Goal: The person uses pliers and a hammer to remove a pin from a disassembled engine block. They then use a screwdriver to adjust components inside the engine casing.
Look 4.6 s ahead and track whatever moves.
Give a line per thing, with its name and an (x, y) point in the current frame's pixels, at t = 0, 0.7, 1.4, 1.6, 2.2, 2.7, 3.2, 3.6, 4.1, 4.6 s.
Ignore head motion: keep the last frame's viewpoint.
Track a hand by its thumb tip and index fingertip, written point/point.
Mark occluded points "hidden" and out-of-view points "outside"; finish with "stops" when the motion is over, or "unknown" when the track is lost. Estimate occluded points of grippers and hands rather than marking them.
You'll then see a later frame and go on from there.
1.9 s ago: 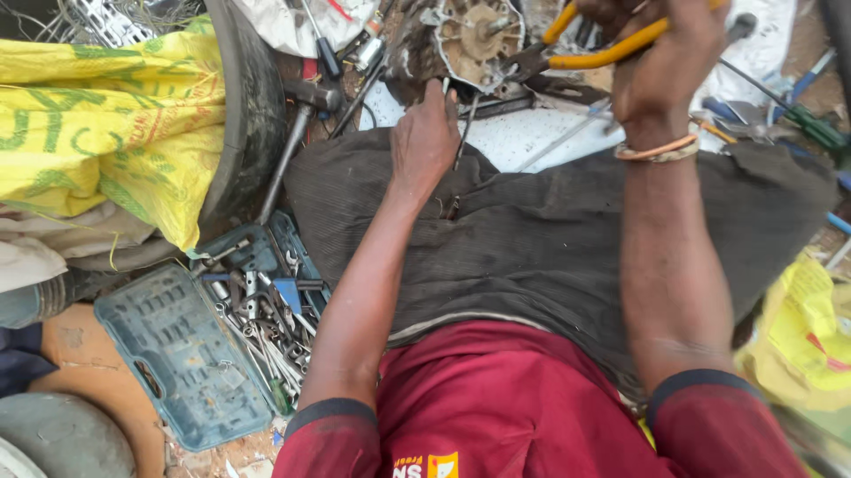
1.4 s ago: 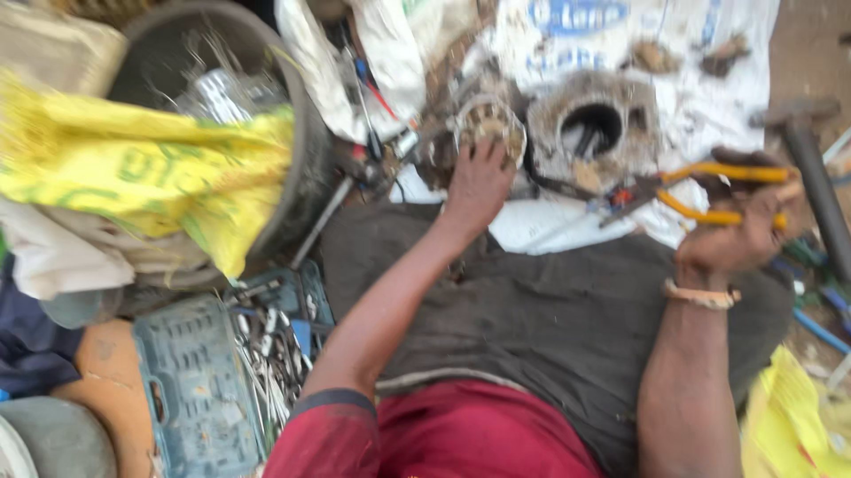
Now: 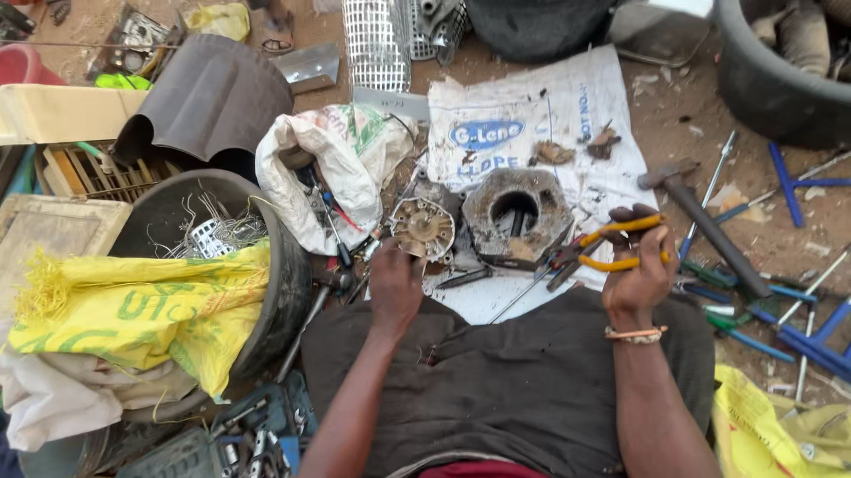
yellow-handled pliers: (605, 247) (552, 226) (467, 224) (466, 229) (472, 230) (466, 230) (460, 240) (477, 235) (524, 224) (521, 230)
left hand: (421, 255)/(410, 239) (438, 252)/(401, 224) (444, 282)/(437, 241) (440, 285)/(439, 242) (431, 280)/(437, 241) (420, 276)/(434, 238) (422, 278)/(436, 240) (427, 279)/(438, 242) (429, 258)/(431, 250) (430, 257)/(432, 245)
right hand: (667, 221)/(644, 203) (619, 220)/(587, 186) (513, 194)/(504, 166) (510, 196)/(505, 169) (523, 204)/(512, 186) (519, 196)/(485, 191) (511, 205)/(477, 206) (526, 210)/(507, 191) (587, 188)/(556, 170) (587, 190)/(552, 179)

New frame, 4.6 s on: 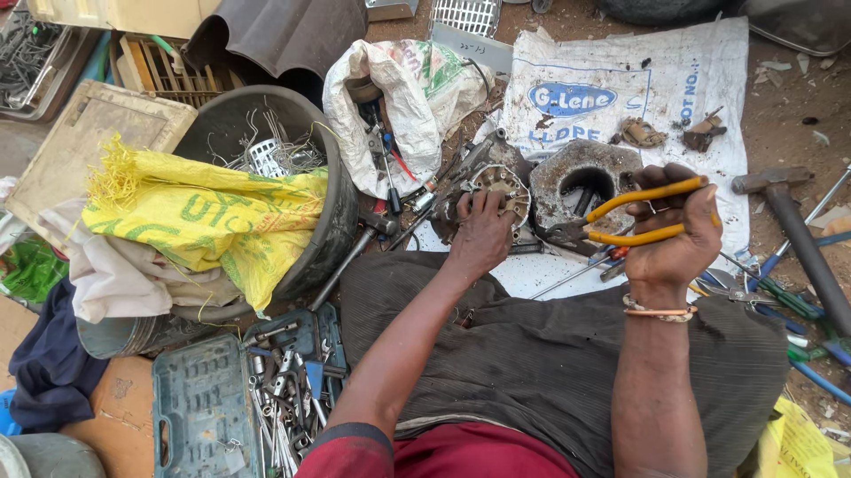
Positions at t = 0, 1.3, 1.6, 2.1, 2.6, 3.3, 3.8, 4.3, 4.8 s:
yellow-handled pliers: (625, 219) (605, 213) (615, 212) (615, 214) (607, 215) (573, 217) (569, 221) (572, 216) (559, 213)
left hand: (505, 230)/(510, 219) (511, 227)/(512, 221) (513, 230)/(514, 222) (516, 230)/(517, 225) (511, 220)/(515, 207) (512, 241)/(524, 220) (510, 244)/(521, 223) (501, 247)/(520, 224) (498, 248)/(522, 226)
right hand: (719, 189)/(677, 171) (678, 177)/(640, 166) (688, 179)/(651, 168) (694, 180)/(654, 169) (675, 177)/(640, 164) (629, 204)/(623, 174) (629, 211)/(614, 188) (647, 198)/(612, 182) (629, 195)/(587, 187)

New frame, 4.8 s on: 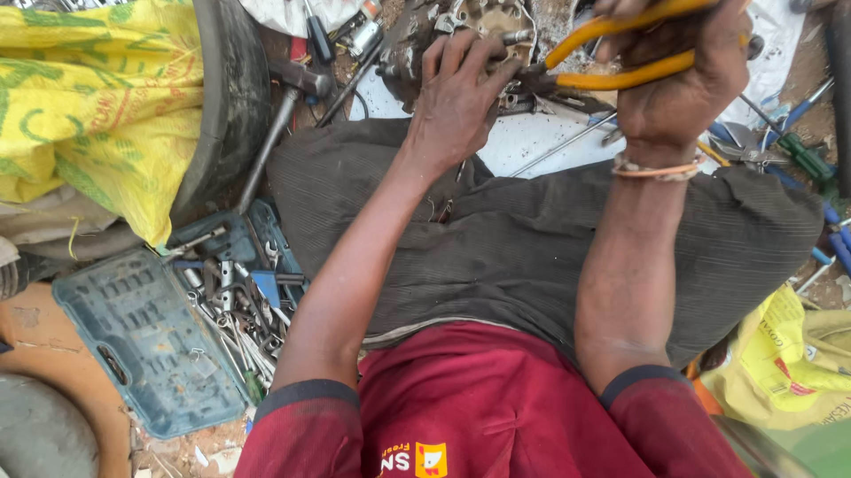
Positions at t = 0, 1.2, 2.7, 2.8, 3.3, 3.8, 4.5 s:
yellow-handled pliers: (601, 56) (612, 68) (624, 85) (624, 91) (628, 83) (725, 65) (796, 86)
left hand: (480, 100)/(516, 64) (486, 103)/(517, 68) (482, 109)/(521, 75) (482, 109)/(520, 74) (485, 105)/(522, 70) (494, 79)/(517, 60) (513, 72)/(522, 60)
right hand: (750, 18)/outside (765, 29)/(690, 5) (741, 75)/(708, 35) (747, 71)/(704, 34) (756, 65)/(706, 35) outside/(823, 14) outside

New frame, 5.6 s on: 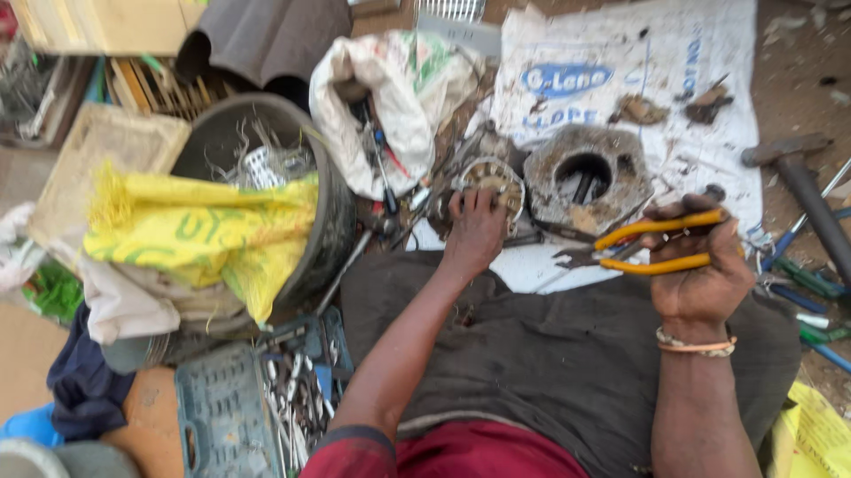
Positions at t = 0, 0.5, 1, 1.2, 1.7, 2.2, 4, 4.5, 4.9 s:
right hand: (740, 224)/(691, 216) (738, 224)/(691, 210) (736, 222)/(690, 211) (730, 221)/(685, 210) (729, 221)/(682, 211) (722, 221)/(678, 212) unknown

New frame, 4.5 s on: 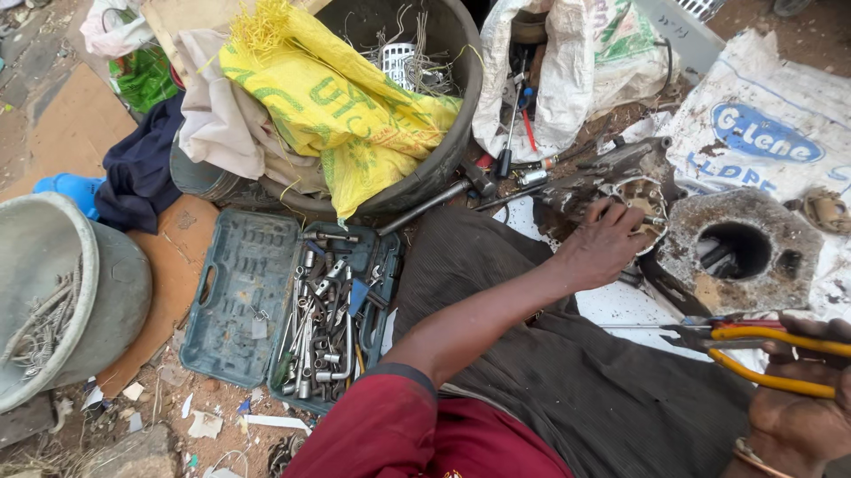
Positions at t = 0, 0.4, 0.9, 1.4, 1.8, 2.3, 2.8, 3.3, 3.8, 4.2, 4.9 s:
yellow-handled pliers: (755, 355) (755, 360) (751, 350) (749, 350) (747, 348) (745, 352) (742, 356) (746, 356) (759, 370) (766, 379) (780, 377)
left hand: (623, 245)/(647, 237) (625, 251)/(643, 243) (623, 241)/(637, 236) (624, 239)/(642, 235) (626, 240)/(645, 233) (627, 243)/(646, 237) (623, 243)/(644, 237) (627, 246)/(641, 238) (618, 251)/(634, 242) (630, 256)/(645, 240) (638, 268)/(643, 246)
right hand: outside/(823, 349) (841, 366)/(806, 353) (843, 370)/(805, 349) (820, 361)/(796, 343) (820, 363)/(795, 343) (818, 366)/(791, 346) (817, 369)/(790, 349) (825, 371)/(795, 350) outside/(832, 369) outside/(845, 372) outside/(849, 379)

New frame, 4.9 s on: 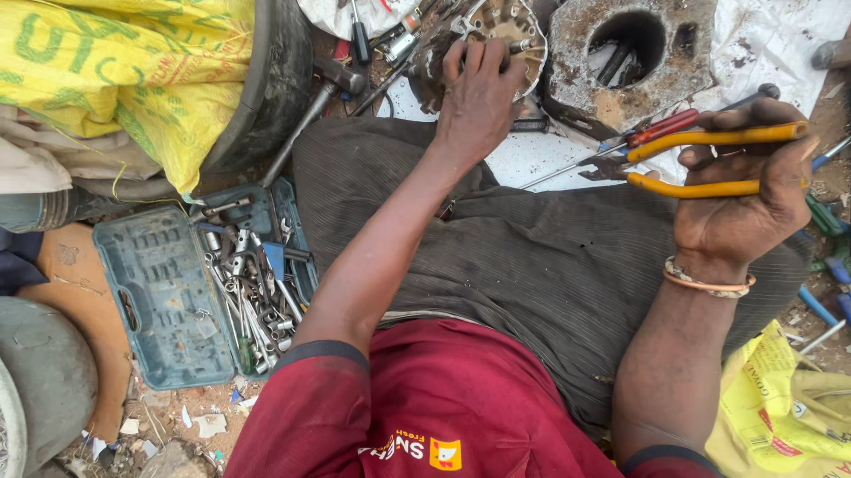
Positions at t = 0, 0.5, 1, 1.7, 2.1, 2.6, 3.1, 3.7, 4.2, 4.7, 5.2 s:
yellow-handled pliers: (685, 163) (691, 163) (686, 165) (676, 169) (679, 171) (684, 165) (682, 167) (684, 170) (674, 163) (698, 177) (708, 167)
left hand: (520, 106)/(514, 77) (523, 105)/(518, 80) (522, 95)/(515, 81) (511, 95)/(513, 73) (526, 106)/(519, 74) (528, 105)/(519, 76) (528, 108)/(517, 81) (531, 102)/(522, 85) (492, 74)/(483, 49) (518, 150)/(515, 134) (567, 161)/(573, 158)
right hand: (807, 152)/(752, 135) (814, 153)/(757, 135) (805, 159)/(747, 141) (791, 153)/(736, 137) (800, 149)/(744, 134) (800, 158)/(744, 139) (796, 160)/(740, 143) (799, 156)/(741, 141) (787, 156)/(733, 141) (818, 175)/(757, 152) (823, 164)/(776, 143)

